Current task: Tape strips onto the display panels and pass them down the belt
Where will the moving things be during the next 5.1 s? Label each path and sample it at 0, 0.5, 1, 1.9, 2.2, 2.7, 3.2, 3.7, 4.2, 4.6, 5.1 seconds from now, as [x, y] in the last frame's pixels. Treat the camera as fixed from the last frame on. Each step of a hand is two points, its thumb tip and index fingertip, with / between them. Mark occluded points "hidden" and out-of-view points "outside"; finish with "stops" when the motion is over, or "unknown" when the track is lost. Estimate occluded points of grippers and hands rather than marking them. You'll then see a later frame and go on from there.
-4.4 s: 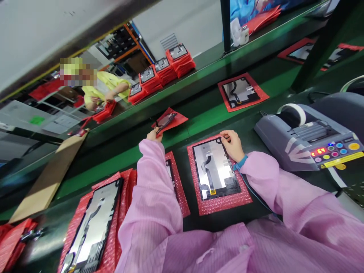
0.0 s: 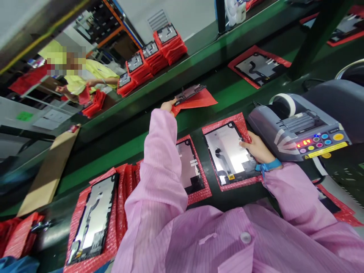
display panel on red bubble wrap: [230, 153] [225, 161] hidden hidden hidden hidden hidden hidden hidden hidden hidden
display panel on red bubble wrap: hidden [174, 140] [226, 148] [217, 144] stops
small white tape strip: hidden hidden hidden hidden hidden [172, 148] [169, 155] [168, 157] [177, 157] stops
right hand: [238, 143]/[236, 133] [225, 150]/[218, 137] unknown

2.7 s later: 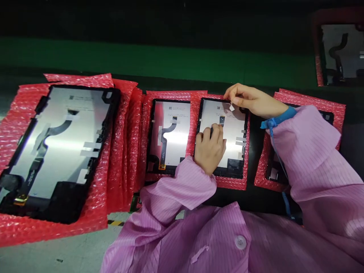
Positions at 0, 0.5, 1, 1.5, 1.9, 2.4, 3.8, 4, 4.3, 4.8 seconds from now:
display panel on red bubble wrap: [223, 139] [223, 139] [223, 139] [223, 139] [223, 139] [223, 139] [180, 134] [178, 135] [179, 138] [178, 140]
display panel on red bubble wrap: [344, 55] [344, 55] [344, 55] [344, 55] [344, 55] [344, 55] [256, 50] [249, 51] [243, 53] [261, 123]
small white tape strip: [231, 107] [229, 117] [224, 117] [221, 122] [222, 121] [222, 121] hidden hidden hidden hidden
left hand: [223, 139]/[222, 126] [227, 130]/[220, 118] [219, 115]/[217, 117] [222, 137]/[222, 126] [220, 138]/[224, 125] [222, 138]/[224, 125] [155, 134]/[152, 136] [152, 142]/[152, 137] [158, 147]/[152, 137] [301, 132]/[281, 131]
right hand: [226, 104]/[232, 106] [223, 121]/[228, 114] [225, 116]/[230, 104] [221, 121]/[223, 108] [222, 120]/[223, 109] [223, 120]/[222, 111] [253, 58]/[261, 64] unknown

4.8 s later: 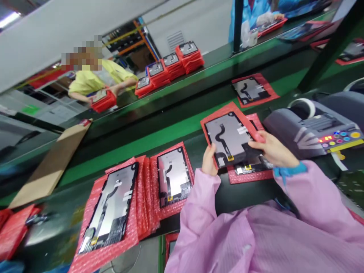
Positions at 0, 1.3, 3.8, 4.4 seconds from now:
display panel on red bubble wrap: [231, 140] [251, 151] [255, 149] hidden
display panel on red bubble wrap: [250, 90] [250, 90] [224, 91] [257, 141]
right hand: [245, 141]/[253, 137] [274, 153]/[269, 148] [287, 166]/[287, 163] [292, 170]/[289, 165]

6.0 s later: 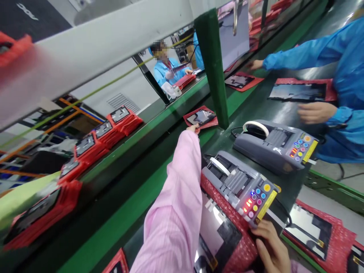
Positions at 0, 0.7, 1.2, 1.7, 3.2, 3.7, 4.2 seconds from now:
display panel on red bubble wrap: [200, 118] outside outside outside stops
small white tape strip: hidden hidden [289, 227] hidden outside outside outside
left hand: [196, 119]/[196, 120] outside outside outside outside stops
right hand: [258, 240]/[253, 236] [253, 266]/[249, 256] [288, 224]/[292, 219] unknown

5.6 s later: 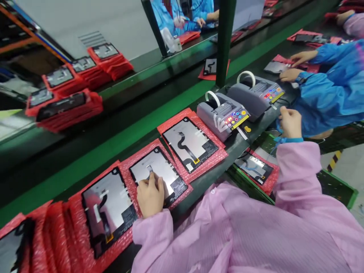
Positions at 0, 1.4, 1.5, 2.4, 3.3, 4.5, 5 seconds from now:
display panel on red bubble wrap: [158, 179] [158, 179] [158, 179] [158, 179] [146, 180] hidden hidden
display panel on red bubble wrap: [213, 67] [213, 67] [213, 67] [213, 67] [213, 67] [213, 67] [182, 93]
small white tape strip: hidden [152, 167] [152, 167] [152, 168] [140, 171] hidden hidden
left hand: [160, 177]/[152, 173] [162, 177]/[154, 171] [162, 177]/[154, 170] [161, 176]/[151, 170] [146, 192]/[133, 189] [142, 125]/[142, 125] [163, 90]/[162, 94]

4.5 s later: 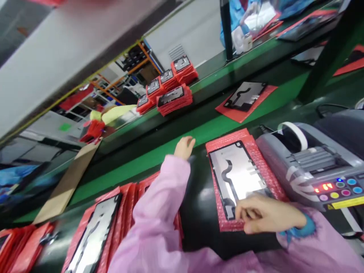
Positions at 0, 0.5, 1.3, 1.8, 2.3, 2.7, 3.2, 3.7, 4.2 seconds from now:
display panel on red bubble wrap: [246, 96] [241, 96] [155, 200] [178, 207] [178, 205] [179, 205] [171, 228] [223, 195] [242, 191]
left hand: [193, 141]/[193, 140] [219, 102]/[217, 105] [167, 202]/[165, 191] [182, 225]/[181, 214] [188, 228]/[178, 214] [180, 231]/[176, 216] [157, 260]/[158, 236] [203, 219]/[201, 206] [218, 199]/[212, 187]
right hand: [242, 234]/[238, 223] [261, 224]/[246, 221] [209, 189]/[213, 172] [200, 186]/[202, 179] [196, 185]/[200, 182] [198, 185]/[196, 185] [220, 215]/[214, 206] [282, 163]/[240, 157] [264, 221]/[283, 195]

